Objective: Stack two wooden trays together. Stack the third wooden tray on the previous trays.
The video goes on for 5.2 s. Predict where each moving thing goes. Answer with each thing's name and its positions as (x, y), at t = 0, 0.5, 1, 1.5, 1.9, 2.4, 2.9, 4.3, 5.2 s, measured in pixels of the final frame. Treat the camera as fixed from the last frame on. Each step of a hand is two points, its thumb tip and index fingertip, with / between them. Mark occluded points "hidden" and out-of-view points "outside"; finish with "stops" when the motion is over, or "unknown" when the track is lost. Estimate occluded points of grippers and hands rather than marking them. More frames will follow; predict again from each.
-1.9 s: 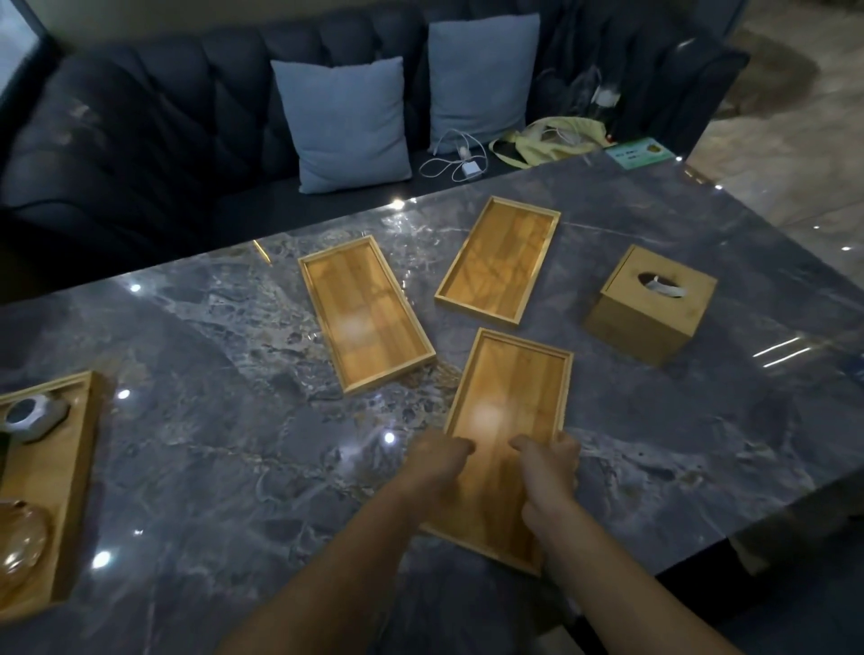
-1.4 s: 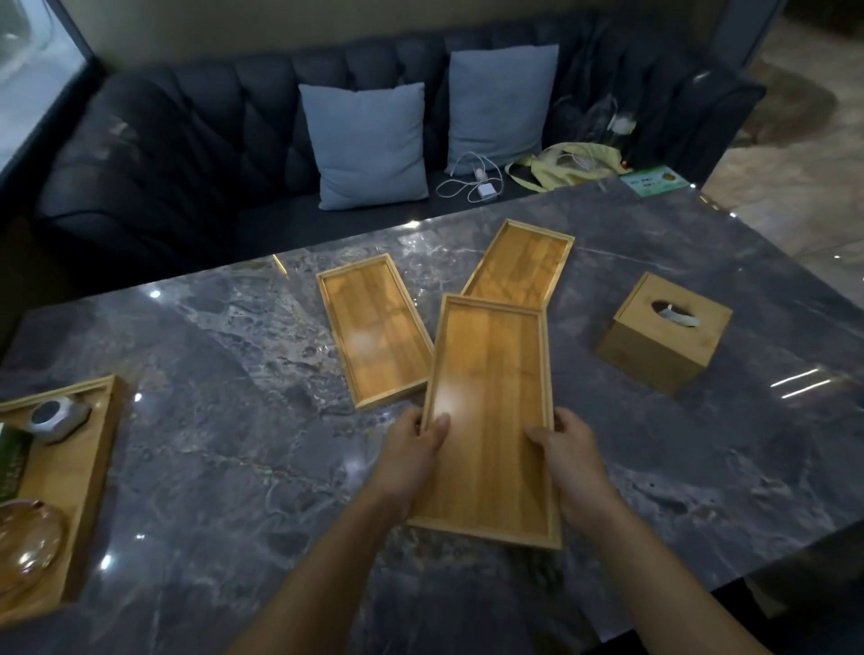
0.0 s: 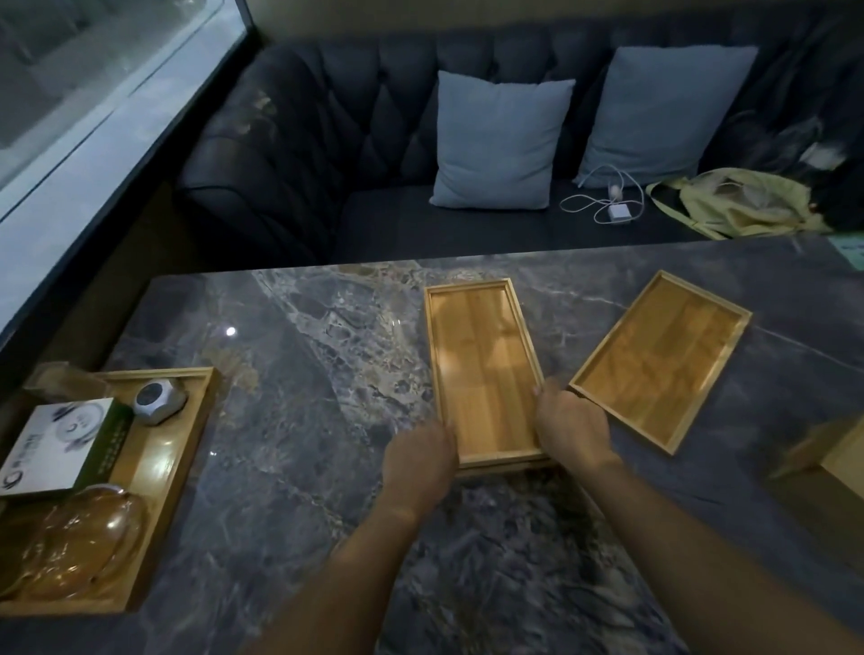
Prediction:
rectangular wooden tray: (663, 358) (663, 358) (663, 358) (663, 358) (663, 358) (664, 368) (672, 366) (483, 365) (486, 366)
left hand: (447, 423)/(436, 428) (447, 488)/(446, 448) (443, 470)/(452, 453) (465, 453)/(449, 413) (593, 373)/(563, 329) (608, 396)/(584, 386) (621, 400)/(600, 394) (458, 416)/(433, 403) (462, 467)/(449, 457)
right hand: (537, 381)/(550, 383) (530, 466)/(538, 435) (552, 462)/(544, 451) (576, 455)/(573, 450) (649, 415)/(683, 409) (671, 418)/(679, 420) (720, 402)/(706, 415) (529, 390)/(540, 365) (548, 468)/(549, 450)

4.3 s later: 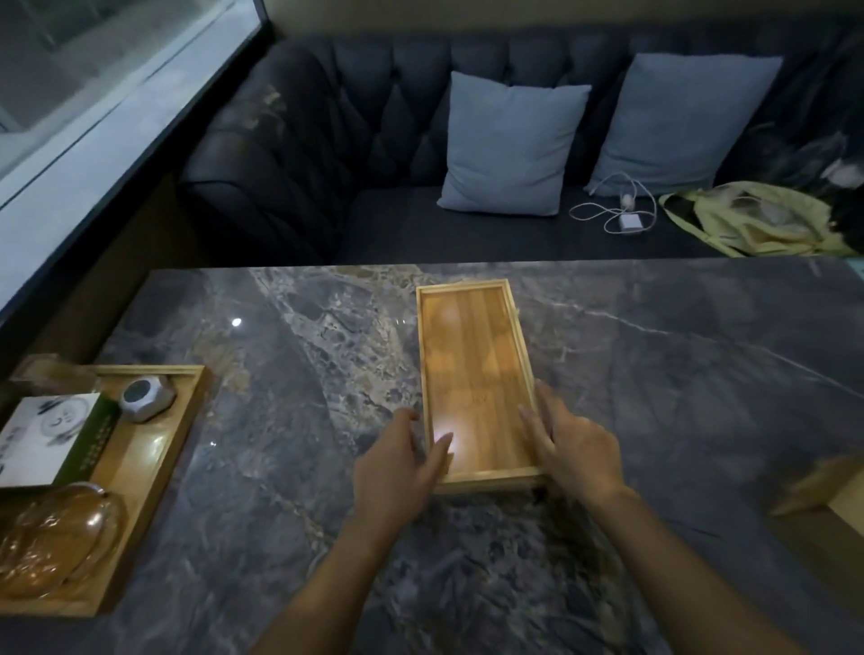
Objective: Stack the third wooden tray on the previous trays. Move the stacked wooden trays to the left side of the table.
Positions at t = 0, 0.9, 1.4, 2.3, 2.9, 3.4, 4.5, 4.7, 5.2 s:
rectangular wooden tray: (477, 380) (480, 380) (481, 381) (480, 380) (478, 377) (389, 425) (149, 507) (144, 508) (134, 508)
left hand: (448, 432)/(423, 416) (450, 485)/(437, 474) (447, 483)/(438, 471) (447, 440)/(417, 404) (427, 372)/(426, 354) (348, 418)/(351, 400) (136, 606)/(155, 608) (136, 602)/(152, 611) (139, 595)/(146, 597)
right hand: (523, 407)/(537, 382) (539, 490)/(541, 472) (543, 490)/(540, 468) (545, 461)/(557, 420) (527, 369)/(515, 358) (444, 410)/(432, 397) (261, 478)/(277, 451) (265, 475)/(281, 449) (263, 469)/(278, 445)

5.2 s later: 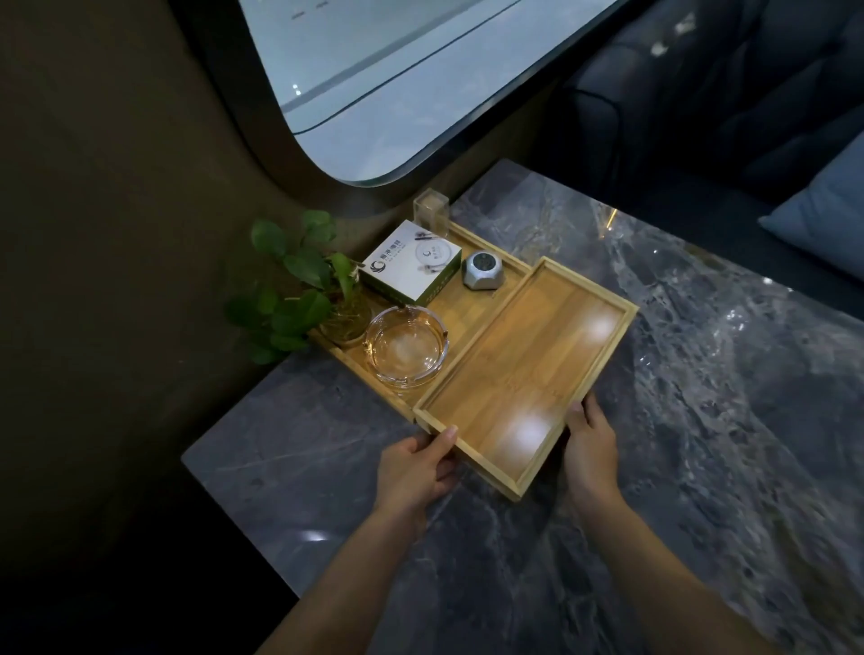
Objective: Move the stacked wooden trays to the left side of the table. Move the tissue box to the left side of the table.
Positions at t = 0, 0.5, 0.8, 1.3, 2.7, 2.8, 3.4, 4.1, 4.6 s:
rectangular wooden tray: (528, 373) (528, 372) (527, 373) (526, 372) (557, 375) stops
wooden tissue box: outside outside outside outside outside outside outside outside (615, 390)
left hand: (456, 430)/(453, 433) (457, 431)/(453, 433) (459, 431)/(454, 438) (457, 432)/(452, 440) outside outside outside outside (596, 443)/(566, 403)
right hand: (576, 397)/(581, 382) (616, 324)/(611, 316) (619, 314)/(609, 319) (618, 310)/(608, 319) outside outside outside outside (711, 462)/(690, 423)

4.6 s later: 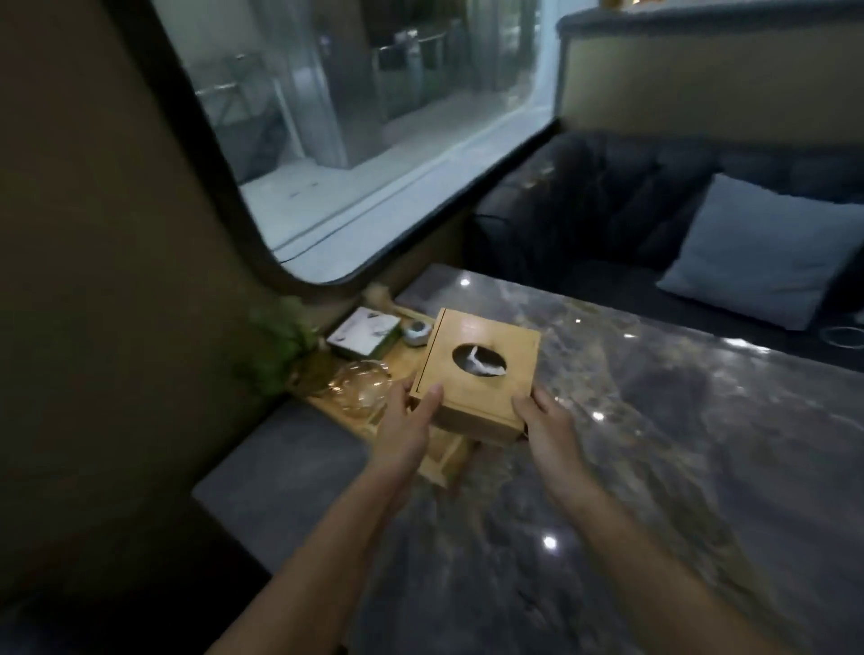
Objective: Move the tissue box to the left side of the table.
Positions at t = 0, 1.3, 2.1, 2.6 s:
wooden tissue box: (478, 373) (286, 470) (298, 439) (295, 440)
left hand: (439, 381)/(428, 370) (262, 486)/(251, 485) (269, 452)/(267, 447) (245, 438)/(207, 449)
right hand: (512, 387)/(502, 370) (299, 492)/(325, 456) (308, 459)/(337, 431) (311, 457)/(323, 465)

